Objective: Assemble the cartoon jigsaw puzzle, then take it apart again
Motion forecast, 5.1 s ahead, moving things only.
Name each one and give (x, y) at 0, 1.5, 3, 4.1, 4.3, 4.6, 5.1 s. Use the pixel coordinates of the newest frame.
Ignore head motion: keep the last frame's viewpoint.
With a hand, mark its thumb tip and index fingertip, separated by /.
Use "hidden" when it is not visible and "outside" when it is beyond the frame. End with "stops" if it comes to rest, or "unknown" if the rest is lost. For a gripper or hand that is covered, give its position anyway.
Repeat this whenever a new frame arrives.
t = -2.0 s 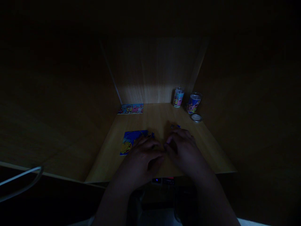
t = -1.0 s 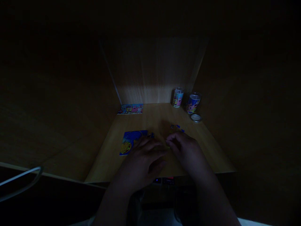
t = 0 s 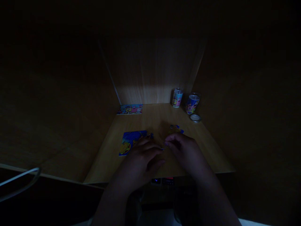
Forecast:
large blue cartoon puzzle section: (133, 141) (134, 139) (149, 134) (152, 136) (152, 136) (152, 136) (157, 147)
left hand: (163, 161)/(166, 156) (149, 144)/(150, 140) (155, 149)/(159, 142) (157, 153)/(160, 144) (156, 152)/(161, 146) (158, 151)/(162, 146) (163, 186)/(167, 159)
right hand: (167, 143)/(165, 144) (170, 143)/(163, 135) (162, 147)/(159, 144) (162, 145)/(159, 146) (162, 146)/(159, 146) (161, 147)/(159, 146) (164, 142)/(163, 147)

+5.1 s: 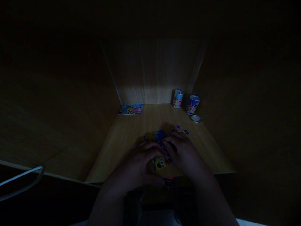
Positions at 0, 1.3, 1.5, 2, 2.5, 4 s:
large blue cartoon puzzle section: (158, 148) (158, 142) (155, 137) (156, 136) (156, 136) (156, 139)
left hand: (164, 185)/(168, 159) (159, 161)/(165, 158) (157, 154)/(163, 151) (154, 150)/(159, 144) (154, 148)/(157, 149) (152, 145)/(154, 146)
right hand: (165, 142)/(164, 147) (164, 144)/(165, 150) (159, 151)/(159, 148) (161, 148)/(158, 146) stops

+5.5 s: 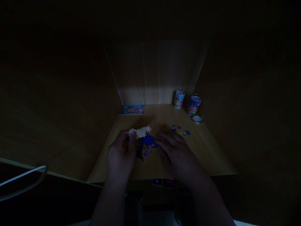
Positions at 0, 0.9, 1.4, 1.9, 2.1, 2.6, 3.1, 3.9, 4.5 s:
large blue cartoon puzzle section: (147, 146) (136, 137) stops
small pink and yellow puzzle section: (141, 132) (154, 138) (160, 146) (159, 145) (157, 143) (157, 143) stops
blue puzzle piece: hidden hidden hidden hidden hidden hidden hidden (158, 150) (174, 144)
left hand: (135, 134)/(135, 135) (147, 140)/(149, 139) (156, 152)/(165, 146) (153, 148)/(161, 142) (153, 147)/(160, 140) (156, 151)/(163, 148) (156, 152)/(164, 149) (157, 151)/(164, 147) (156, 148)/(162, 145)
right hand: (160, 150)/(153, 143) (164, 142)/(165, 134) (175, 144)/(167, 139) (169, 147)/(168, 148) (171, 148)/(170, 149) (171, 146)/(169, 148) (175, 144)/(173, 145) (161, 152)/(158, 150) (185, 138)/(184, 136)

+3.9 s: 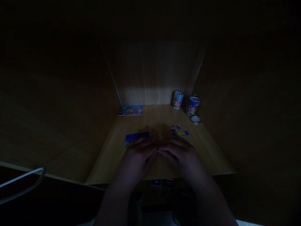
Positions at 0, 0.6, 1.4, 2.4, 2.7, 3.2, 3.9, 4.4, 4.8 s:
blue puzzle piece: (158, 150) (174, 144) (174, 144) hidden hidden hidden hidden hidden hidden
left hand: (156, 151)/(163, 148) (155, 148)/(161, 145) (154, 150)/(158, 151) (156, 153)/(163, 152) (156, 154)/(164, 154) (156, 156)/(164, 155) (152, 148)/(160, 144) (156, 152)/(163, 151) (156, 152)/(159, 154)
right hand: (161, 152)/(157, 150) (184, 138)/(183, 136) (177, 150)/(173, 153) (173, 143)/(173, 145) (169, 145)/(169, 148) (172, 143)/(169, 144) (168, 146)/(168, 149) (160, 151)/(159, 148) (162, 150)/(162, 151)

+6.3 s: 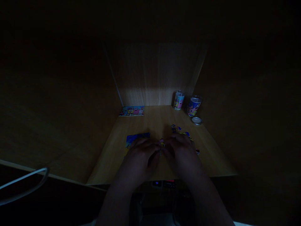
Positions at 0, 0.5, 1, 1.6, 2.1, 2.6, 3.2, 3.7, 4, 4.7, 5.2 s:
left hand: (158, 153)/(165, 152) (159, 154)/(167, 151) (159, 155)/(169, 151) (160, 157)/(168, 155) (160, 157)/(167, 156) (160, 156)/(167, 155) (159, 155)/(169, 148) (159, 155)/(167, 149) (159, 155)/(165, 152) (160, 157)/(165, 160) (159, 154)/(163, 152)
right hand: (164, 147)/(164, 144) (165, 147)/(167, 146) (165, 148)/(166, 149) (165, 147)/(164, 141) (169, 141)/(168, 141) (172, 145)/(165, 136) (165, 145)/(165, 144) (168, 143)/(165, 145) (172, 142)/(167, 138) (164, 148)/(163, 150) (167, 144)/(165, 146)

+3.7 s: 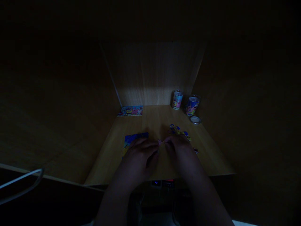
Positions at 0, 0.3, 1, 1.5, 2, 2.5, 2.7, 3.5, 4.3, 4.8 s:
left hand: (157, 154)/(165, 149) (157, 154)/(164, 151) (159, 157)/(164, 159) (157, 153)/(162, 152) (160, 155)/(168, 148) (156, 150)/(162, 145) (156, 151)/(162, 144) (157, 152)/(166, 144) (153, 146)/(151, 133) (152, 145)/(150, 135)
right hand: (167, 143)/(164, 145) (170, 141)/(166, 138) (163, 147)/(162, 149) (165, 144)/(164, 146) (164, 144)/(163, 144) (163, 145)/(161, 146) (164, 145)/(161, 146) (165, 146)/(158, 145) stops

